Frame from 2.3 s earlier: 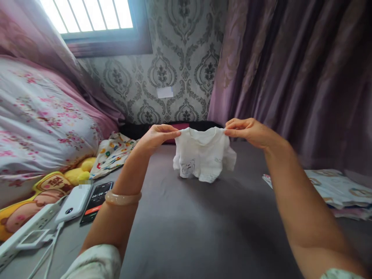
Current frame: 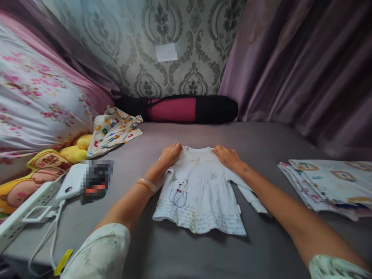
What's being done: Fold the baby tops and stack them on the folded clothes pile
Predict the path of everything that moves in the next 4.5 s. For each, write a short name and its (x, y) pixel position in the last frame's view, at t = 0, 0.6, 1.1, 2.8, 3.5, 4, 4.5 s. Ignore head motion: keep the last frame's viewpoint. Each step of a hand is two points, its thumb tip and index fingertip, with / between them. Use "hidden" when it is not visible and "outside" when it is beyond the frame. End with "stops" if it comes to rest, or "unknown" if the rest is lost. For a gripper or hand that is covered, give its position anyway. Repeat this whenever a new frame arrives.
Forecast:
white baby top with bear print: (199, 188) (197, 166) (197, 167) (194, 162) stops
left hand: (182, 149)/(181, 149) (183, 136)/(181, 137) (186, 136)/(183, 137) (222, 165)/(221, 160) (216, 144)/(218, 142) (222, 146)/(218, 141) (228, 150)/(223, 143)
right hand: (214, 151)/(215, 152) (210, 137)/(211, 138) (205, 136)/(206, 138) (264, 152)/(265, 156) (265, 149)/(263, 149) (269, 155)/(261, 152) (242, 149)/(242, 145)

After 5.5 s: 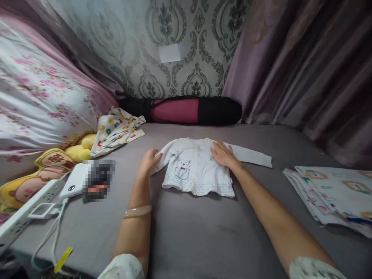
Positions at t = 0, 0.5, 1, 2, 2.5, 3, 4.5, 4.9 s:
left hand: (162, 154)/(160, 152) (156, 163)/(150, 163) (143, 149)/(143, 148) (144, 152)/(142, 155) (138, 145)/(138, 148) unknown
right hand: (213, 149)/(214, 143) (199, 144)/(200, 140) (176, 147)/(180, 140) unknown

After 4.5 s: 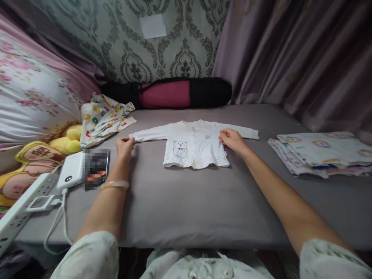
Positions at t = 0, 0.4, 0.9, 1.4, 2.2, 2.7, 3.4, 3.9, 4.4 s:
left hand: (136, 138)/(133, 139) (166, 158)/(160, 157) (169, 160)/(167, 159) (163, 162)/(165, 155) (162, 168)/(167, 163) (190, 170)/(199, 161) (197, 163)/(197, 163) (194, 162)/(193, 165) (201, 166)/(204, 156)
right hand: (221, 135)/(217, 133) (227, 167)/(222, 151) (225, 161)/(224, 155) (231, 162)/(226, 155) (236, 166)/(226, 166) (206, 169)/(198, 165) (205, 151)/(202, 155) (200, 165)/(196, 166) (205, 152)/(204, 143)

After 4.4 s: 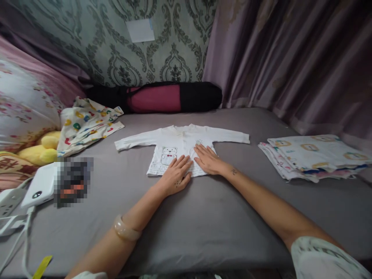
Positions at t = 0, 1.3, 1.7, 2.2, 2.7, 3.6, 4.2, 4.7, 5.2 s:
left hand: (190, 174)/(194, 163) (168, 158)/(165, 154) (154, 162)/(151, 163) (152, 169)/(149, 173) (144, 159)/(143, 167) (177, 173)/(178, 161) (174, 168)/(178, 163) (184, 170)/(186, 161) (187, 158)/(189, 157)
right hand: (196, 158)/(194, 148) (198, 197)/(188, 179) (165, 151)/(162, 146) (159, 148)/(162, 140) (147, 168)/(153, 155) (182, 158)/(185, 147) (176, 178)/(184, 162) (198, 159)/(197, 151) (196, 155)/(197, 152)

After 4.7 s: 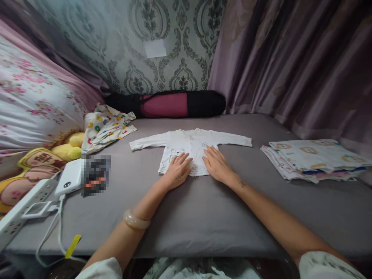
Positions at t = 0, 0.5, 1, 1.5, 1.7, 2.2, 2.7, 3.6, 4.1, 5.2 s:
white baby top with bear print: (191, 151) (191, 151) (191, 151) (191, 151) (191, 151) (191, 155) (190, 155) (197, 147) (198, 149) (194, 153)
left hand: (191, 168)/(193, 161) (194, 158)/(195, 157) (184, 135)/(183, 132) (186, 134)/(182, 130) (185, 133)/(181, 129) (202, 139)/(204, 136) (212, 140)/(213, 135) (217, 144)/(213, 133) (203, 126)/(199, 127) (185, 133)/(182, 136)
right hand: (204, 159)/(203, 152) (202, 156)/(202, 154) (195, 136)/(198, 131) (193, 135)/(197, 130) (199, 130)/(200, 127) (244, 139)/(245, 138) (246, 140)/(247, 139) (224, 117)/(226, 117) (214, 121)/(215, 119) (203, 136)/(207, 131)

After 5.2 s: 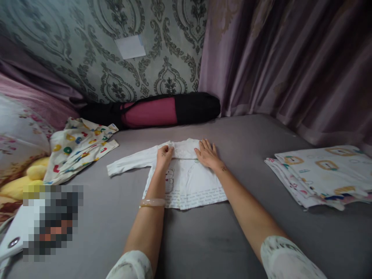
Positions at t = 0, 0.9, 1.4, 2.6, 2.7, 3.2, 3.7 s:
left hand: (173, 147)/(170, 152) (171, 153)/(174, 150) (181, 152)/(180, 146) (175, 152)/(168, 146) (174, 155)/(167, 148) (171, 167)/(168, 159) (167, 165)/(164, 156)
right hand: (196, 149)/(200, 142) (195, 150)/(200, 142) (183, 156)/(182, 147) (194, 147)/(200, 138) (193, 148)/(200, 140) (180, 154)/(181, 146) (169, 158)/(170, 149)

